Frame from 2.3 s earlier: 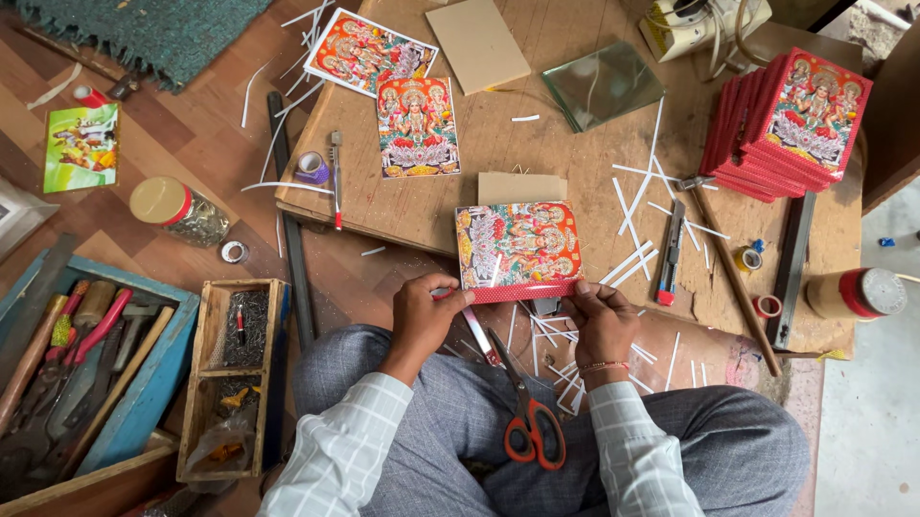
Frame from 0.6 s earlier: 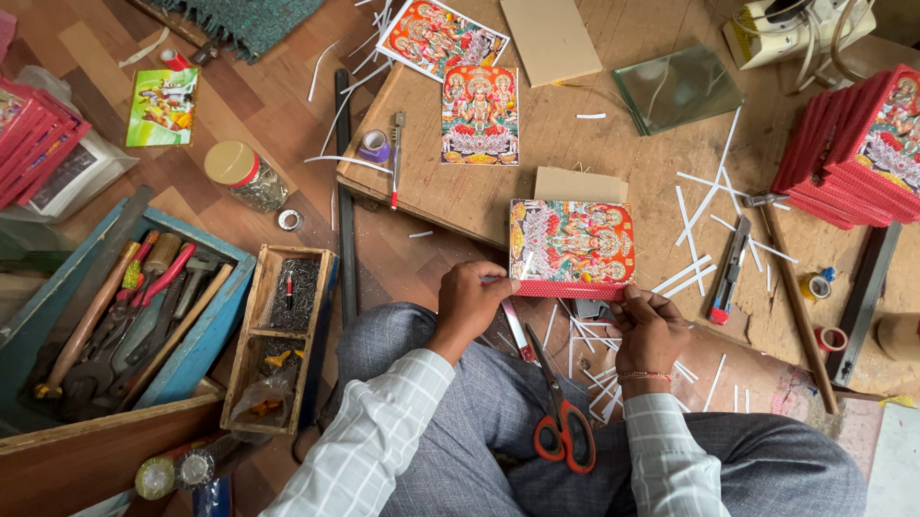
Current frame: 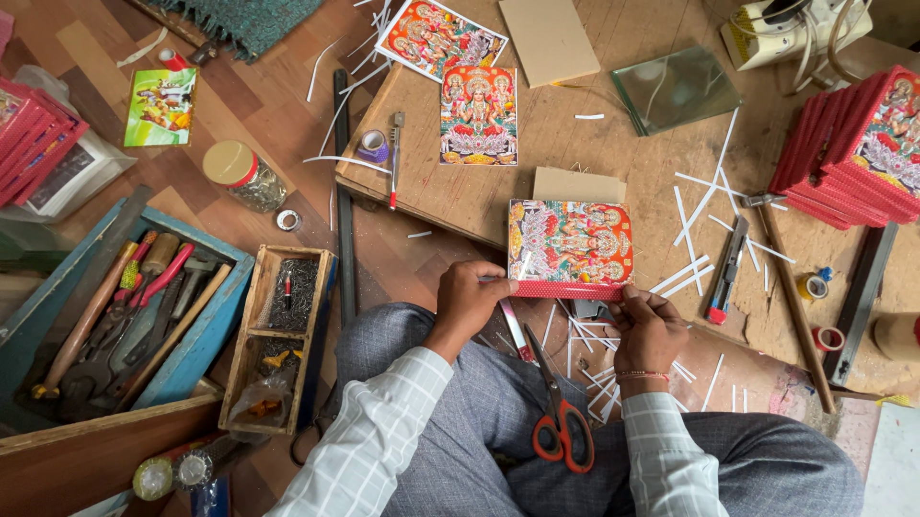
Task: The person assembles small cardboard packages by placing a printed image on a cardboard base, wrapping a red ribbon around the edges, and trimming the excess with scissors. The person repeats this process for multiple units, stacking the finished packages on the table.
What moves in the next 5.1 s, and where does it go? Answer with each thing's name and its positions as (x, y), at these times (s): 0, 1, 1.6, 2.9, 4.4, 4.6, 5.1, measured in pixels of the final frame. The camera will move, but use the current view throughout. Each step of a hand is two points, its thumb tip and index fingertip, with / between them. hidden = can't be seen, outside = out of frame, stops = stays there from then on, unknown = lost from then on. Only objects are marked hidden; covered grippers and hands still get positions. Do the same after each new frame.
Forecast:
deity picture panel with red edging: (571, 247) (572, 258) (565, 262) (623, 269) (603, 278) (601, 272) (590, 269)
roll of red patterned ribbon tape: hidden hidden hidden (667, 371) (688, 312) (686, 304) (708, 312)
left hand: (516, 283)/(505, 278) (517, 293)/(510, 294) (509, 293)/(502, 291) (569, 334)/(535, 289) (550, 231)/(548, 244) (552, 223)/(548, 239) (557, 223)/(552, 241)
right hand: (635, 288)/(636, 293) (641, 296)/(643, 288) (564, 335)/(550, 295) (658, 322)/(653, 315) (676, 275)/(674, 282) (674, 263)/(670, 269) (589, 273)/(590, 256)

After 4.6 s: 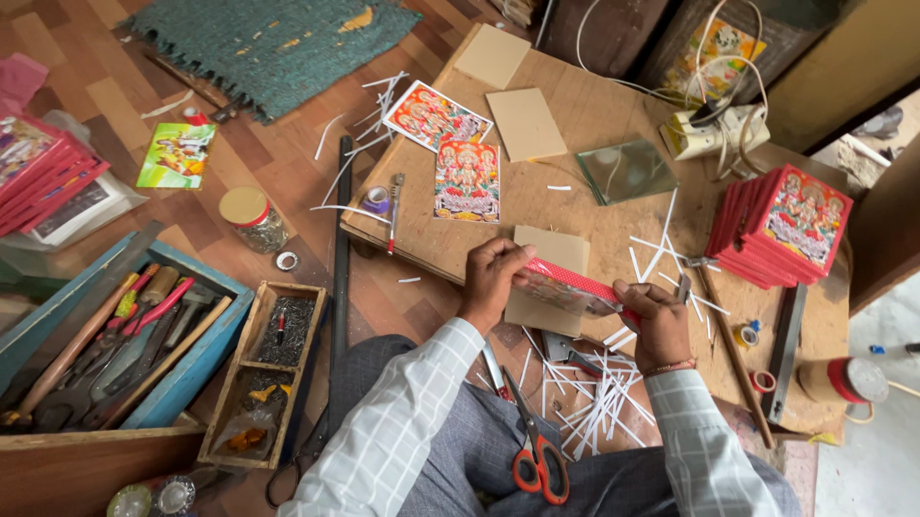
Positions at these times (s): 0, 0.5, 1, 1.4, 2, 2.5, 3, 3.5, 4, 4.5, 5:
deity picture panel with red edging: (566, 290) (557, 282) (569, 288) (576, 294) (581, 290) (582, 297) (566, 296) (564, 304) stops
roll of red patterned ribbon tape: (631, 317) (642, 308) (649, 310) (640, 312) (664, 308) (665, 310) (632, 344) (602, 375) (573, 382) (575, 382) (496, 360)
left hand: (529, 249)/(525, 262) (533, 249)/(529, 264) (541, 283)/(553, 265) (620, 313)/(635, 295) (648, 303)/(642, 305) (549, 272)/(546, 268) (527, 272)/(531, 264) (515, 231)/(501, 238) (527, 340)/(529, 350) (573, 425)/(573, 395) (503, 366)/(491, 366)
right hand: (621, 285)/(618, 290) (558, 283)/(558, 269) (562, 282)/(560, 270) (660, 309)/(662, 301) (663, 299)/(656, 289) (651, 293)/(659, 283) (616, 297)/(617, 286) (608, 329)/(599, 328) (587, 344)/(575, 340) stops

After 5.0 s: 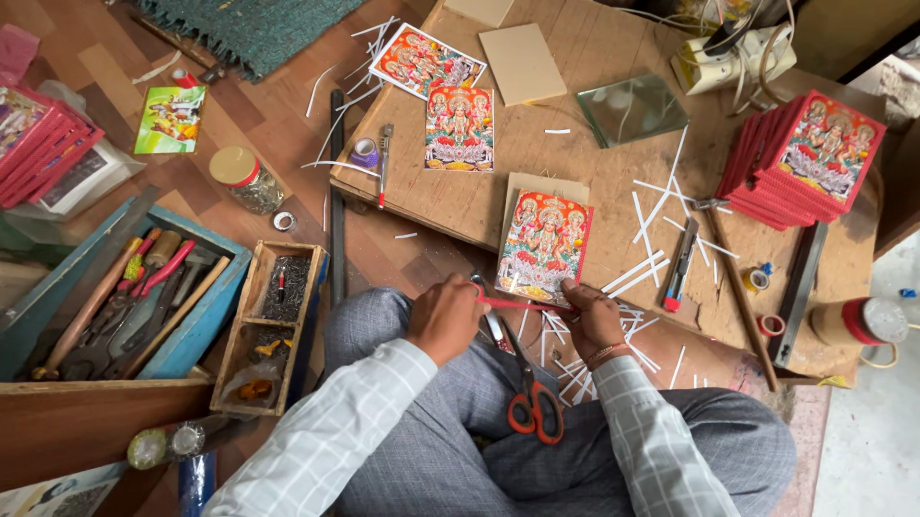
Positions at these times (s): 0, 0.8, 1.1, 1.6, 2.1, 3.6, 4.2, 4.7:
deity picture panel with red edging: (545, 247) (537, 244) (537, 246) (535, 246) (536, 242) (540, 241) (568, 251) (578, 237)
roll of red patterned ribbon tape: (476, 302) (472, 290) hidden hidden hidden hidden (527, 324) (629, 310)
left hand: (483, 306)/(472, 307) (492, 294)/(482, 285) (494, 288)/(480, 290) (493, 284)/(482, 287) (494, 279)/(481, 285) (498, 281)/(494, 284) (536, 300)/(531, 305) (529, 236)/(544, 202)
right hand: (573, 287)/(565, 286) (560, 321)/(570, 303) (563, 310)/(568, 305) (562, 307)/(566, 303) (561, 303)/(565, 299) (536, 285)/(548, 289) (559, 296)/(557, 290) (620, 300)/(629, 283)

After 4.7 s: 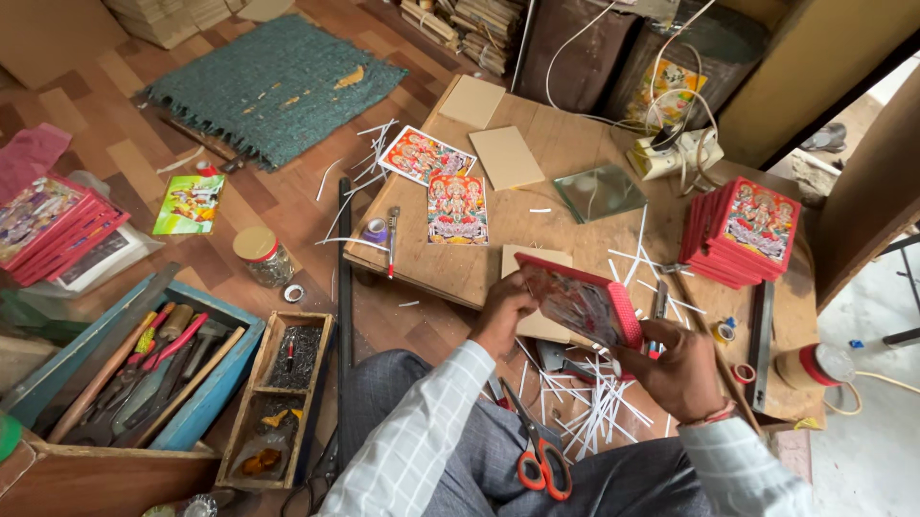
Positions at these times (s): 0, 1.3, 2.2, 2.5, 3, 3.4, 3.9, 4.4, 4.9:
deity picture panel with red edging: (578, 302) (563, 289) (589, 285) (572, 283) (565, 280) (564, 283) (562, 282) (543, 316) (541, 311)
roll of red patterned ribbon tape: (630, 362) (616, 305) (619, 292) (622, 285) (619, 288) (617, 290) (588, 340) (564, 381) (568, 377)
left hand: (533, 303)/(544, 273) (544, 260)/(543, 268) (582, 279)/(588, 270) (614, 286)/(615, 277) (618, 281)/(608, 283) (548, 261)/(542, 254) (549, 260)/(537, 248) (492, 317)/(494, 312) (569, 409)/(567, 380)
right hand: (621, 353)/(627, 338) (603, 276)/(602, 280) (632, 272)/(613, 270) (634, 276)/(620, 280) (626, 274)/(628, 267) (624, 271)/(635, 263) (601, 273)/(599, 264) (587, 343)/(581, 345) (583, 341)/(579, 345)

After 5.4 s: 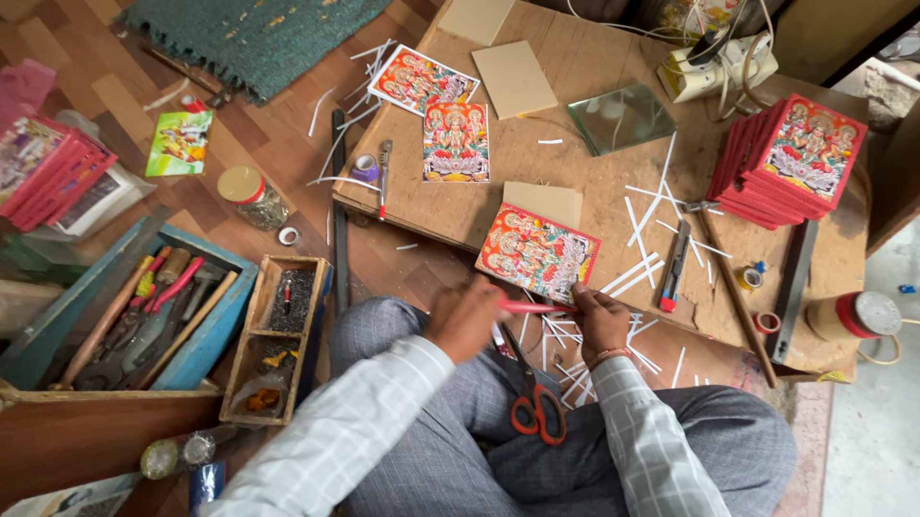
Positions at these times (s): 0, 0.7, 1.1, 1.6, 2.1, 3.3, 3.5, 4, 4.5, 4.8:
deity picture panel with red edging: (538, 254) (532, 253) (532, 251) (529, 250) (529, 250) (546, 252) (557, 249) (534, 229) stops
roll of red patterned ribbon tape: (496, 306) hidden hidden hidden hidden (488, 312) (518, 317) (555, 294) (595, 269) (596, 265)
left hand: (505, 313)/(495, 309) (472, 276)/(467, 263) (472, 268)/(469, 262) (470, 260)/(464, 260) (472, 258)/(464, 260) (497, 293)/(500, 296) (512, 298)/(514, 299) (533, 233)/(532, 206) (551, 221)/(547, 223) (551, 219)/(549, 221)
right hand: (580, 286)/(574, 290) (576, 313)/(583, 294) (569, 308)/(574, 303) (567, 302)/(572, 300) (568, 302)/(573, 296) (522, 282)/(520, 279) (546, 283)/(546, 276) (572, 245)/(575, 231) (570, 239)/(575, 242) (582, 227)/(585, 237)

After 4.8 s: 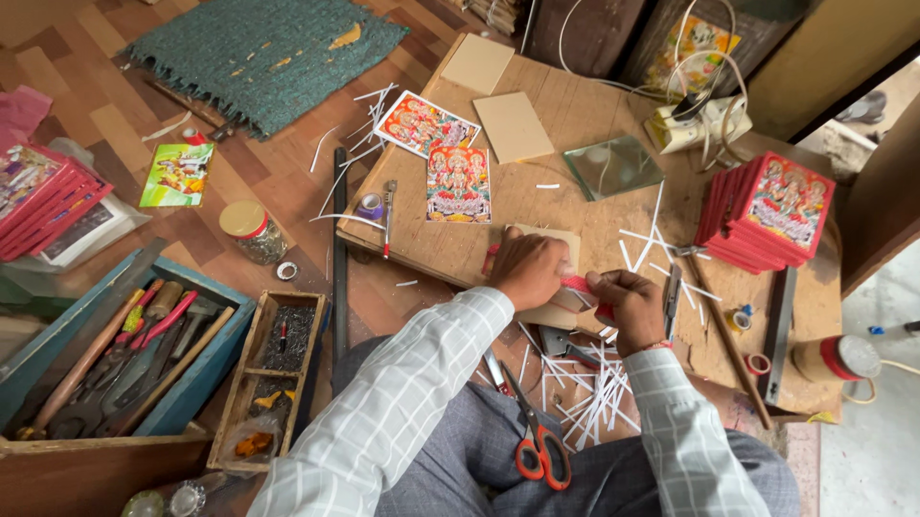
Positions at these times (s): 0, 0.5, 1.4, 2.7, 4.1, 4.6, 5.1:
deity picture panel with red edging: (549, 281) (553, 275) (532, 273) (522, 278) (526, 292) stops
roll of red patterned ribbon tape: (605, 313) (622, 299) (608, 297) hidden hidden (544, 363) (545, 368)
left hand: (562, 267)/(559, 269) (570, 255)/(560, 259) (500, 236)/(509, 241) (489, 245)/(488, 241) (478, 261)/(476, 263) (510, 306)/(497, 283) (533, 379)/(524, 368)
right hand: (592, 276)/(594, 286) (565, 298)/(569, 270) (541, 295)/(531, 256) (590, 307)/(585, 289) (571, 331)/(568, 318) (565, 334)/(557, 332) (561, 338)/(556, 340)

